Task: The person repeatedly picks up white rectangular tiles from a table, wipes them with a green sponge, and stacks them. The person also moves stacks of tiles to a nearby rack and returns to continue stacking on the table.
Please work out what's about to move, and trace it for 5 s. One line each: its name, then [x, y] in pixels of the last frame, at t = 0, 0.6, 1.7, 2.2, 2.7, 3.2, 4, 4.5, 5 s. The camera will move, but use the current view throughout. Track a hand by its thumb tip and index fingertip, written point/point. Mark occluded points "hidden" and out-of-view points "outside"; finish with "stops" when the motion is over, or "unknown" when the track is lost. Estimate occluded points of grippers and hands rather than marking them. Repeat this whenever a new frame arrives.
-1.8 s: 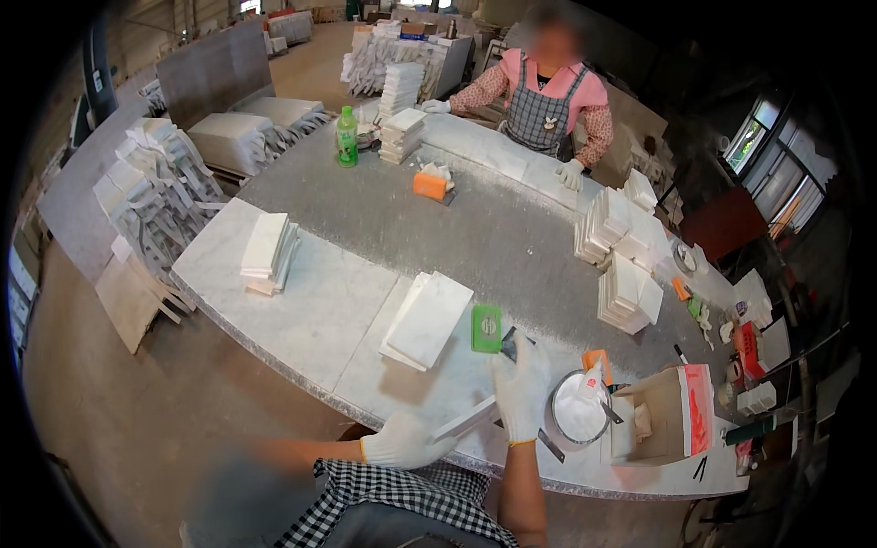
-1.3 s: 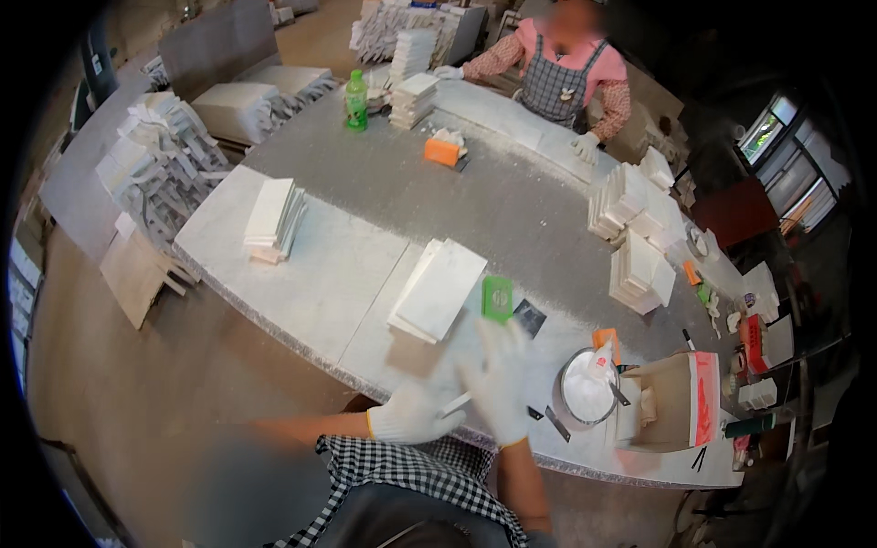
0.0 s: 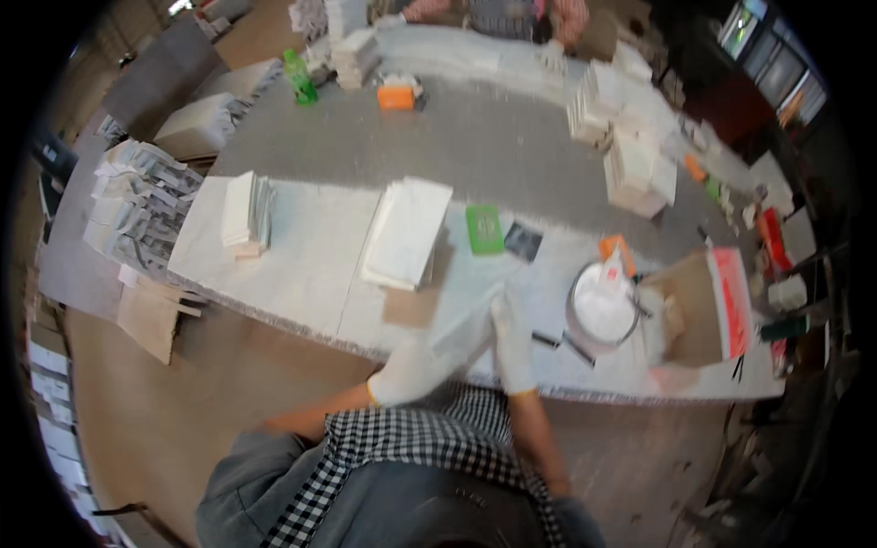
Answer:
white marble tile: [466, 333] [455, 322] [467, 307] [480, 297] [478, 296] [477, 298] [476, 300] [479, 295] [481, 283]
green sponge block: [484, 230] [484, 230] [483, 279] [503, 248] [503, 243] [502, 246] [502, 244] [514, 240] [529, 234]
left hand: [457, 355]/[453, 343] [449, 350]/[440, 341] [474, 319]/[460, 311] [478, 318]/[462, 316] [475, 318]/[457, 324] [475, 317]/[465, 317] [470, 319]/[465, 318] [475, 318]/[464, 310] [466, 310]/[456, 305]
right hand: [497, 306]/[502, 285] [485, 252]/[503, 229] [484, 307]/[485, 270] [503, 271]/[507, 240] [503, 263]/[510, 235] [501, 268]/[509, 236] [496, 265]/[505, 235] [508, 259]/[516, 231] [518, 255]/[534, 228]

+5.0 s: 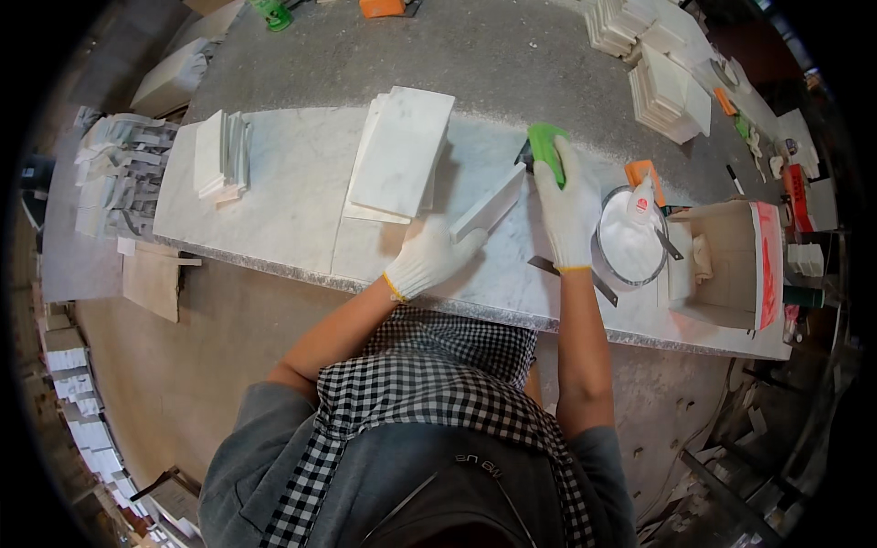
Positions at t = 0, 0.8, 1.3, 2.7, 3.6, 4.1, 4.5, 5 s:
white marble tile: [489, 205] [480, 237] [487, 233] [497, 268] [521, 244] [531, 238] [526, 239] [522, 248]
green sponge block: [547, 151] [512, 182] [554, 170] stops
left hand: [473, 239]/[461, 231] [479, 254]/[470, 252] [473, 252]/[477, 236] [483, 217]/[486, 233] [503, 214]/[515, 221] [498, 278]/[501, 267] [501, 257]/[501, 243] [493, 254]/[502, 236]
right hand: [534, 175]/[552, 144] [503, 212]/[525, 172] [553, 190]/[550, 175] [529, 205]/[521, 205] [531, 276]/[514, 273] [534, 275]/[522, 275] [528, 276]/[516, 266] [528, 278]/[525, 256]

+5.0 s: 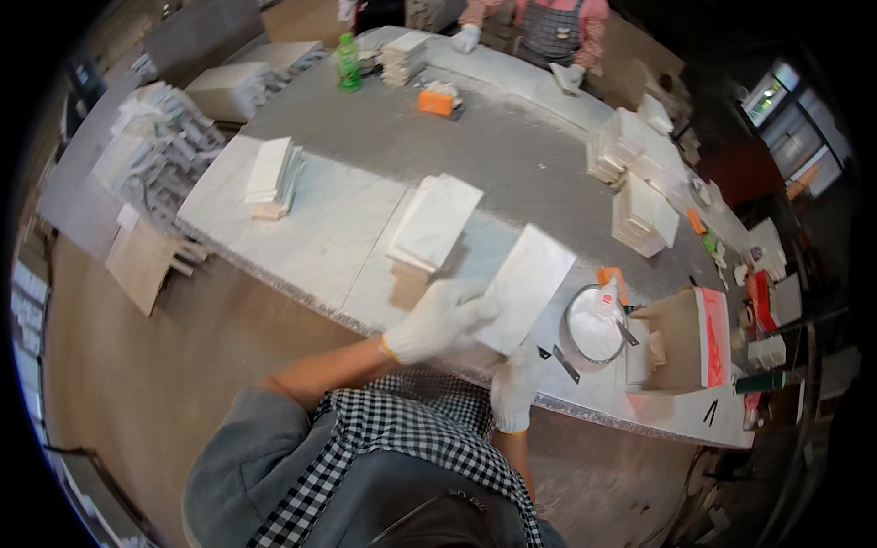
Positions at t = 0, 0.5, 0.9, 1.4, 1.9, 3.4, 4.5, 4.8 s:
white marble tile: [522, 289] [326, 202] [329, 225] stops
white marble tile: [438, 221] [438, 221] [438, 221] [438, 221] [438, 221] [492, 219] [504, 319] [509, 315]
left hand: [494, 305]/[499, 298] [319, 201]/[323, 209] [320, 227]/[317, 238] [322, 227]/[309, 229] [400, 210]/[412, 214] [434, 223]/[433, 203] [511, 250]/[498, 278] [508, 282]/[504, 293]
right hand: [510, 341]/[509, 327] [473, 342]/[464, 338] [461, 338]/[454, 338] [450, 339]/[450, 336] [473, 252]/[473, 245] [532, 218]/[524, 222] [530, 315]/[523, 317] [536, 312]/[530, 309]

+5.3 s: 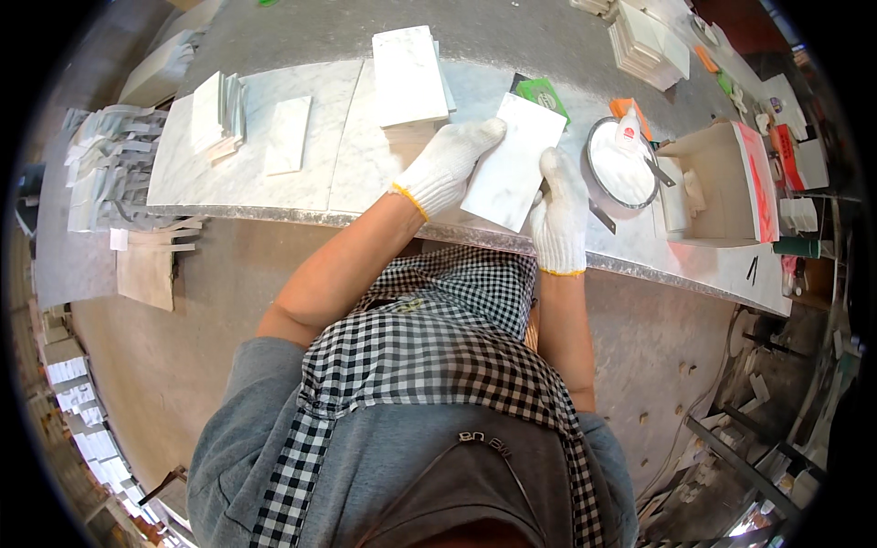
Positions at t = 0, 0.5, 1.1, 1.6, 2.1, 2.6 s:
white marble tile: [514, 162] [513, 174] [517, 145] [516, 141] [518, 145] [407, 101]
left hand: [502, 123]/[511, 134] [506, 140]/[509, 152] [503, 106]/[509, 117] [498, 103]/[508, 113] [495, 112]/[504, 123] [372, 75]/[383, 84]
right hand: [548, 152]/[539, 146] [579, 129]/[556, 121] [527, 186]/[523, 185] [511, 206]/[517, 186] [531, 210]/[522, 193] [507, 211]/[501, 205]

